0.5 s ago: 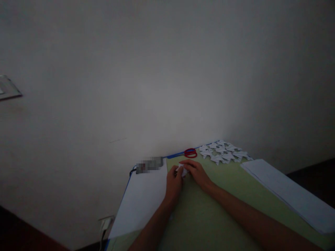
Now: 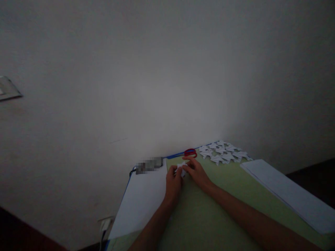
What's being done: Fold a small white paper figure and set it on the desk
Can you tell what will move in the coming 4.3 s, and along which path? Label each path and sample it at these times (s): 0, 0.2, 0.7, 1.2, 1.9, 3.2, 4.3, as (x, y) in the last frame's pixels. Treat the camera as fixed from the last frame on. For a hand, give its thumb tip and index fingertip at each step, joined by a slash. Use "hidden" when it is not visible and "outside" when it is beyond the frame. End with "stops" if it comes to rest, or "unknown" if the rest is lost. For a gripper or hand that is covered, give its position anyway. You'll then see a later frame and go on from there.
left hand: (182, 166)/(181, 170) (181, 167)/(179, 166) (183, 166)/(181, 168) (184, 168)/(182, 170) (185, 166)/(185, 173) (179, 165)/(181, 182) (180, 165)/(182, 179)
right hand: (183, 166)/(182, 159) (184, 166)/(182, 161) (183, 164)/(184, 167) (183, 163)/(184, 166) (185, 160)/(185, 165) (180, 164)/(185, 174) (181, 162)/(185, 175)

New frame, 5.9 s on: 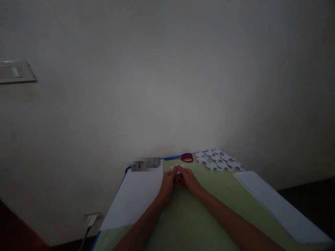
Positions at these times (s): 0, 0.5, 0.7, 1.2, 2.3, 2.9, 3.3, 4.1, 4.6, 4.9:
right hand: (177, 164)/(179, 179) (177, 165)/(180, 179) (178, 165)/(181, 179) (179, 164)/(181, 178) (178, 164)/(180, 180) (178, 164)/(179, 180) (178, 163)/(179, 180) (177, 165)/(180, 173) stops

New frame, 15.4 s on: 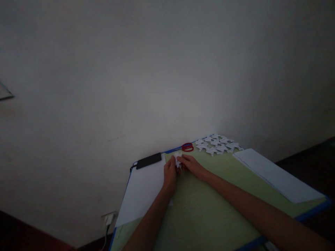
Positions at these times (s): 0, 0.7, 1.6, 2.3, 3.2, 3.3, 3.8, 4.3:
small white folded paper star: (178, 161) (180, 161) (183, 164) (182, 164) (179, 169) (179, 169) (179, 169) (178, 166)
left hand: (174, 156)/(179, 164) (179, 156)/(180, 168) (182, 159)/(181, 172) (177, 156)/(181, 172) unknown

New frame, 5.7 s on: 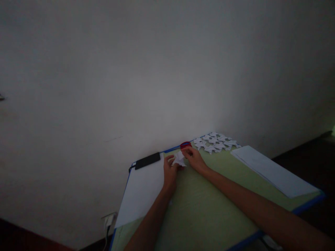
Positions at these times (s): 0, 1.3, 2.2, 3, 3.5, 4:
small white folded paper star: (179, 160) (177, 156) (179, 161) (183, 168) stops
left hand: (178, 163)/(173, 157) (179, 159)/(176, 156) (177, 163)/(177, 160) (179, 169)/(183, 168) (177, 171)/(184, 170) (176, 170)/(179, 167)
right hand: (182, 152)/(182, 152) (180, 155)/(181, 154) (183, 163)/(177, 161) (186, 168)/(182, 166) (188, 170)/(183, 169) (187, 170)/(184, 168)

